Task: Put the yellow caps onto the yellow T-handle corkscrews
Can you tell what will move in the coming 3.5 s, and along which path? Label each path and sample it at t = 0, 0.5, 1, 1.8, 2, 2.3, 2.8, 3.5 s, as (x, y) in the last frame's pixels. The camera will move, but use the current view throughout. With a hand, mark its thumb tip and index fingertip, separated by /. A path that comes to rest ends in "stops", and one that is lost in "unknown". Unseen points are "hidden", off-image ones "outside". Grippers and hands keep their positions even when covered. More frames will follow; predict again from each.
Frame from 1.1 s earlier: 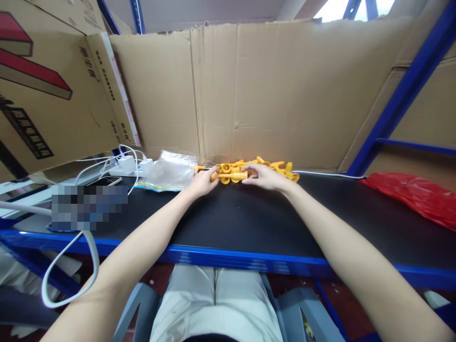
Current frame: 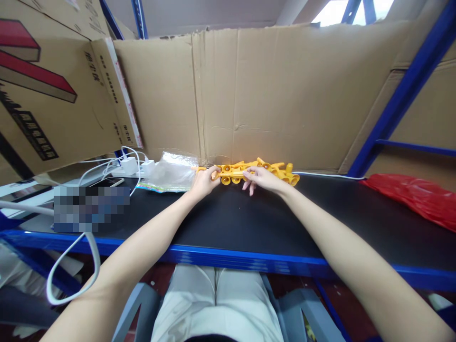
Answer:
left hand: (219, 178)/(219, 173) (221, 180)/(221, 175) (224, 181)/(224, 175) (227, 180)/(223, 174) stops

